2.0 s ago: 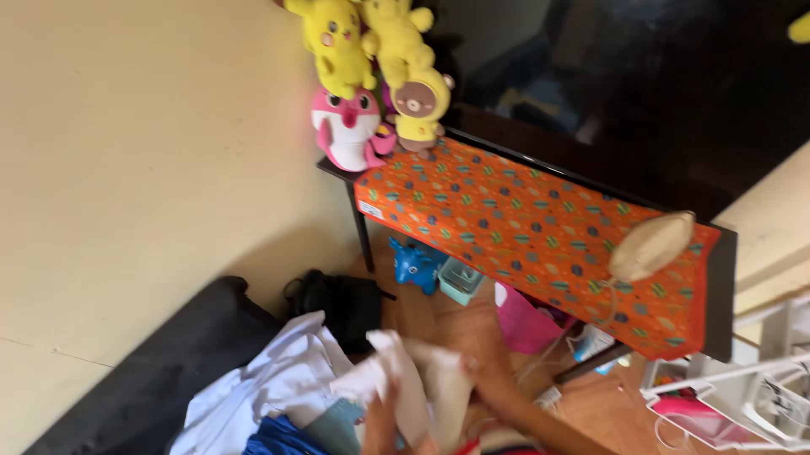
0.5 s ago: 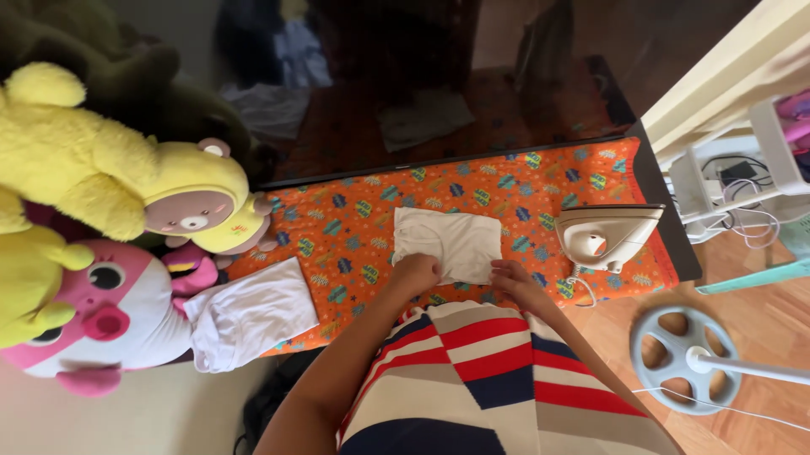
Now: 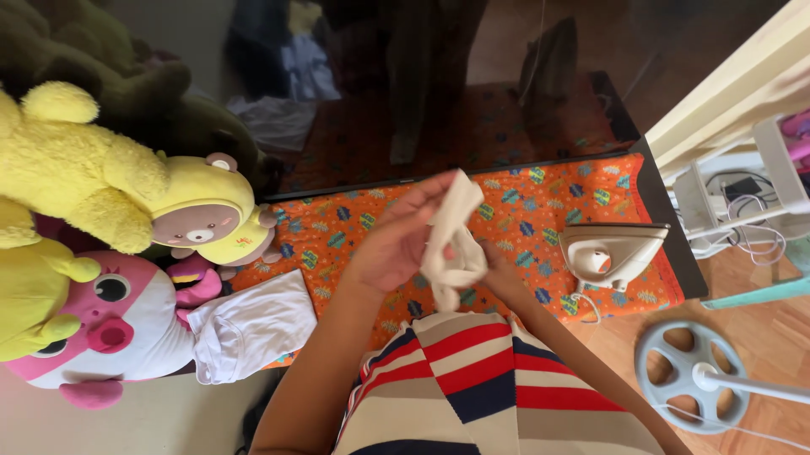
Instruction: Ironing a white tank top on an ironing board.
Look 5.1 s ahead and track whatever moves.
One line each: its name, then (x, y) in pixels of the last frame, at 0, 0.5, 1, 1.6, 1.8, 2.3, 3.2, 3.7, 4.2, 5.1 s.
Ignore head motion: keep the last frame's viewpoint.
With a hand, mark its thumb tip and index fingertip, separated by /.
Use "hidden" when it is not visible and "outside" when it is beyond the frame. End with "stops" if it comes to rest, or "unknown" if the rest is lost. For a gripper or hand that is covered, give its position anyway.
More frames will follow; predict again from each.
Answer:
white tank top: (452, 240) (413, 213) (429, 241) (421, 252) (419, 251) (462, 170) (458, 210) (453, 232) (457, 262) (464, 274)
left hand: (432, 212)/(456, 187) (280, 158)/(292, 115) (279, 229)/(293, 225) (317, 306)/(307, 299) (304, 265)/(304, 260) (283, 189)/(275, 181) (326, 201)/(317, 191) (308, 260)/(302, 252) (363, 317)/(353, 317) (416, 326)/(400, 310)
right hand: (463, 268)/(468, 248) (491, 210)/(498, 198) (505, 201)/(513, 190) (501, 258)/(511, 256) (542, 221)/(547, 218) (658, 153)/(678, 147) (591, 186)/(594, 187) (585, 287)/(591, 286) (571, 354)/(573, 344) (546, 364)/(554, 367)

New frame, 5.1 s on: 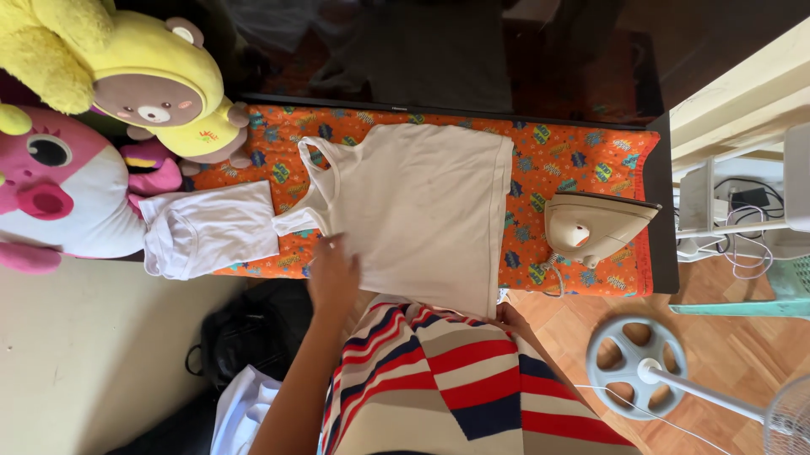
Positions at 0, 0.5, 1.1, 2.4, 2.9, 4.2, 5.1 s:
white tank top: (420, 212) (419, 204) (431, 215) (408, 205) (408, 205) (339, 240) (346, 221)
cream clothes iron: (596, 226) (596, 226) (596, 226) (596, 226) (548, 207) (368, 243) (327, 255)
left hand: (358, 256)/(344, 237) (394, 197)/(403, 176) (403, 171)/(394, 166) (413, 212)/(415, 184) (433, 273)/(445, 257) (289, 259)/(284, 243) (294, 224)/(284, 228)
right hand: (484, 316)/(491, 320) (491, 246)/(494, 239) (530, 166)/(531, 171) (476, 262)/(486, 239) (553, 226)/(572, 220) (396, 226)/(427, 211) (353, 244)/(379, 224)

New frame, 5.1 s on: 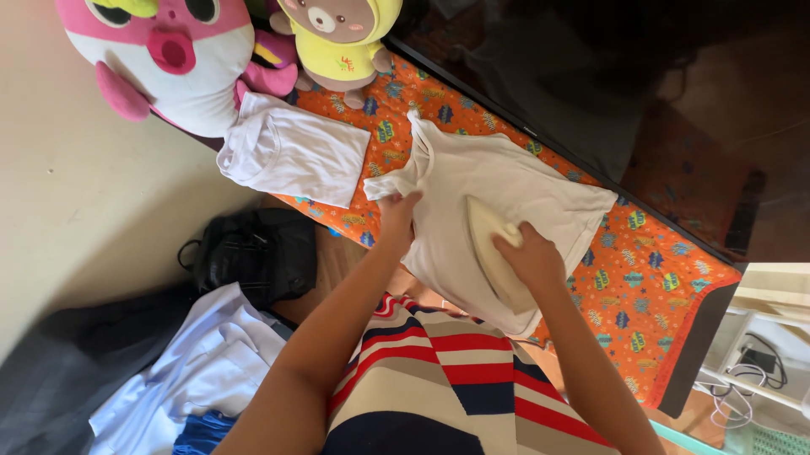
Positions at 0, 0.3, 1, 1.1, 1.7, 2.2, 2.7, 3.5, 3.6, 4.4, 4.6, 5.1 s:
white tank top: (478, 215) (491, 222) (503, 208) (505, 205) (510, 202) (536, 189) (534, 174) (538, 137) (508, 169) (501, 197) (499, 175) (502, 180)
cream clothes iron: (500, 253) (501, 237) (568, 243) (603, 246) (698, 276) (795, 280) (797, 267) stops
left hand: (422, 194)/(403, 192) (386, 190)/(370, 185) (393, 182)/(375, 173) (395, 179)/(377, 170) (440, 240)/(425, 242) (477, 219)/(480, 218) (485, 207)/(485, 201) (441, 130)/(447, 124) (418, 168)/(420, 169) (407, 213)/(400, 192) (488, 239)/(489, 227) (503, 206)/(512, 195)
right hand: (492, 245)/(516, 234) (479, 233)/(500, 223) (534, 233)/(564, 227) (573, 232)/(603, 233) (673, 265)/(683, 276) (688, 290)/(714, 295) (575, 271)/(565, 267) (652, 225)/(672, 208) (593, 253)/(596, 237) (586, 266)/(583, 265) (566, 255)/(567, 255) (581, 217)/(577, 217)

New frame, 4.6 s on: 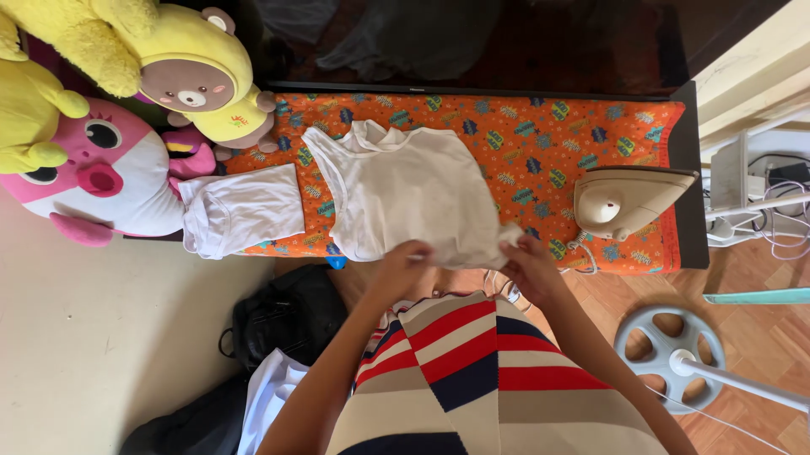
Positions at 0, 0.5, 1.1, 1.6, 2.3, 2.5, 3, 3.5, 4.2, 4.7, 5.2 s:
white tank top: (411, 198) (402, 210) (366, 229) (356, 207) (468, 93) (471, 86) (422, 216) (478, 96) (440, 186) (429, 193) (428, 196)
cream clothes iron: (628, 202) (628, 202) (628, 202) (628, 202) (628, 202) (628, 202) (628, 202) (628, 202) (628, 202) (628, 202) (580, 238)
left hand: (427, 259)/(425, 247) (413, 231)/(416, 218) (376, 231)/(383, 216) (276, 190)/(298, 174) (208, 62)/(284, 45) (296, 71)/(289, 40) (329, 252)/(332, 252) (293, 66)/(306, 57) (349, 244)/(345, 241) (336, 255)/(332, 254) (335, 252)/(327, 249)
right hand: (507, 242)/(510, 241) (490, 209)/(488, 209) (444, 192)/(446, 171) (536, 165)/(533, 148) (629, 84)/(644, 55) (623, 86)/(667, 40) (502, 256)/(515, 236) (688, 79)/(731, 55) (550, 232)/(539, 228) (574, 274)/(597, 271) (587, 230)/(618, 221)

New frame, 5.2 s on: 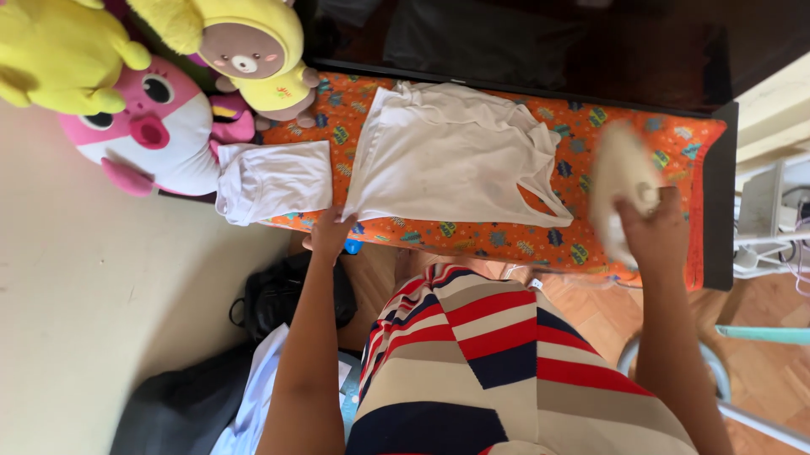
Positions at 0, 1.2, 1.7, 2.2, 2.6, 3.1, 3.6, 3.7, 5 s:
white tank top: (453, 158) (388, 134) (418, 122) (426, 103) (433, 105) (435, 100) (440, 110) (438, 117) (433, 135)
cream clothes iron: (625, 192) (412, 175) (391, 131) (388, 94) (395, 86) (411, 76) (382, 96) (374, 121) (509, 169)
left hand: (353, 213)/(345, 210) (305, 186)/(306, 172) (341, 136)/(334, 136) (341, 139)/(337, 139) (361, 81)/(360, 77) (344, 50)/(344, 49) (343, 184)/(332, 180) (340, 194)/(330, 190) (327, 201)/(324, 205)
right hand: (618, 200)/(651, 194) (457, 187)/(487, 175) (422, 175)/(442, 157) (410, 144)/(419, 123) (407, 135)/(414, 114) (410, 135)/(419, 116) (392, 133)/(400, 114) (386, 152)/(390, 131) (508, 186)/(526, 168)

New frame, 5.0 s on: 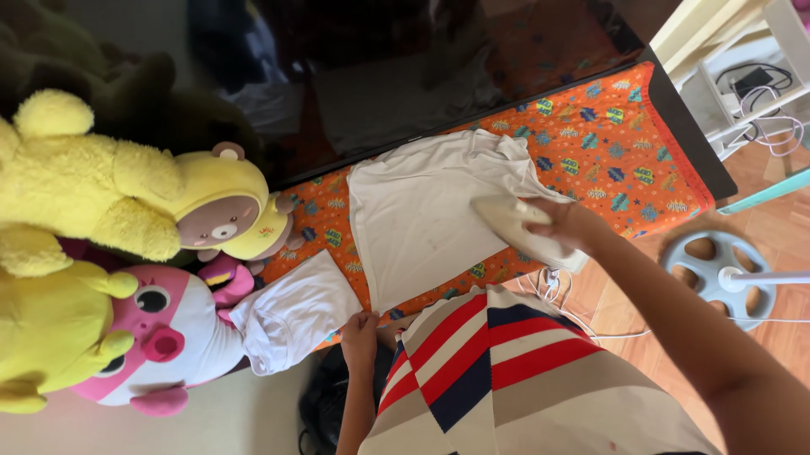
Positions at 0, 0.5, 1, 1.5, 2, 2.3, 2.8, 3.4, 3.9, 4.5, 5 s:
white tank top: (437, 215) (434, 207) (448, 201) (443, 215) (466, 261) (477, 257) (374, 244) (428, 170) (430, 189) (435, 161) (455, 132)
cream clothes iron: (525, 230) (619, 113) (650, 153) (664, 180) stops
left hand: (374, 314)/(372, 318) (372, 303)/(368, 304) (404, 305)/(392, 299) (385, 301)/(376, 300) (377, 345)/(374, 342) (419, 310)/(416, 304) (282, 344)/(253, 334) (269, 207)/(266, 191) (420, 235)/(413, 233) (270, 186)/(264, 184) (254, 162)/(244, 151)
right hand: (526, 225)/(532, 200) (606, 136)/(624, 135) (620, 187)/(648, 181) (535, 226)/(545, 207) (559, 292)/(558, 285) (443, 277)/(410, 282) (522, 145)/(519, 124) (671, 179)/(681, 182) (513, 197)/(525, 177) (601, 136)/(606, 128) (718, 13)/outside

